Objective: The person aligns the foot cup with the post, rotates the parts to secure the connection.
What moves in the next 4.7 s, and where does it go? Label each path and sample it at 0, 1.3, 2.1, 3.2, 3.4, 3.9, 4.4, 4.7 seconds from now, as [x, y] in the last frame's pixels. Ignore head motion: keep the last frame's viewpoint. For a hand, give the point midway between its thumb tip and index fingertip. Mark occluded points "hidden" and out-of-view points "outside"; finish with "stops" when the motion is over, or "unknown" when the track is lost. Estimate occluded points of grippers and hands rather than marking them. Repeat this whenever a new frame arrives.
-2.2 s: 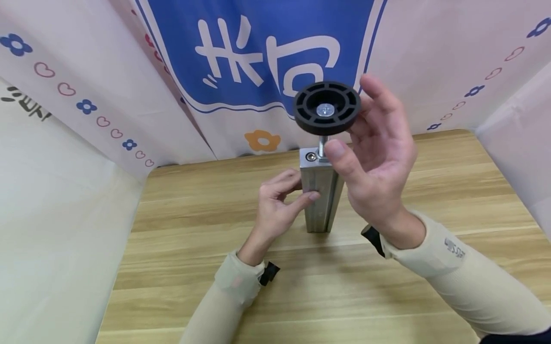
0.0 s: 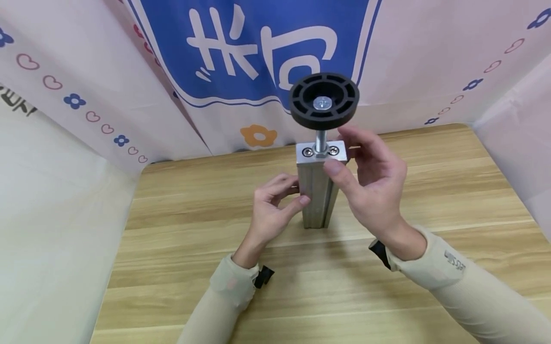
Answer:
aluminum post with black foot cup: [320, 169] [321, 170] [320, 169] [330, 168] [333, 168] [338, 172] [335, 179] [336, 182]
right hand: [325, 143] [326, 156] [325, 155] [337, 156] [341, 155] [353, 157] [358, 165] [359, 169]

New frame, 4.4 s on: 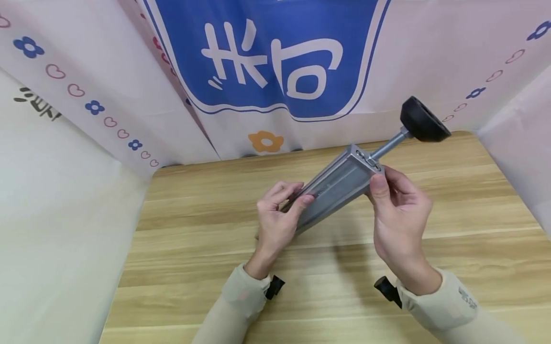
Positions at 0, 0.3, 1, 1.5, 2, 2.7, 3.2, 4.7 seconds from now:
aluminum post with black foot cup: [341, 182] [341, 185] [342, 191] [342, 200] [339, 207] [336, 215] [334, 220] [330, 226]
left hand: [303, 190] [302, 192] [305, 196] [308, 199] [309, 204] [311, 208] stops
right hand: [363, 168] [364, 172] [368, 179] [370, 189] [368, 199] [369, 207] [364, 215] [362, 225]

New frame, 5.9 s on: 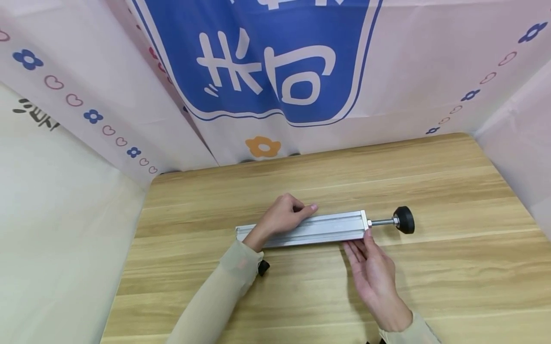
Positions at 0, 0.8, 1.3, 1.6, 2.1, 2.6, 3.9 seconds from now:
right hand: [357, 227] [356, 229] [357, 230] [357, 229] [354, 233] [352, 234] [347, 235]

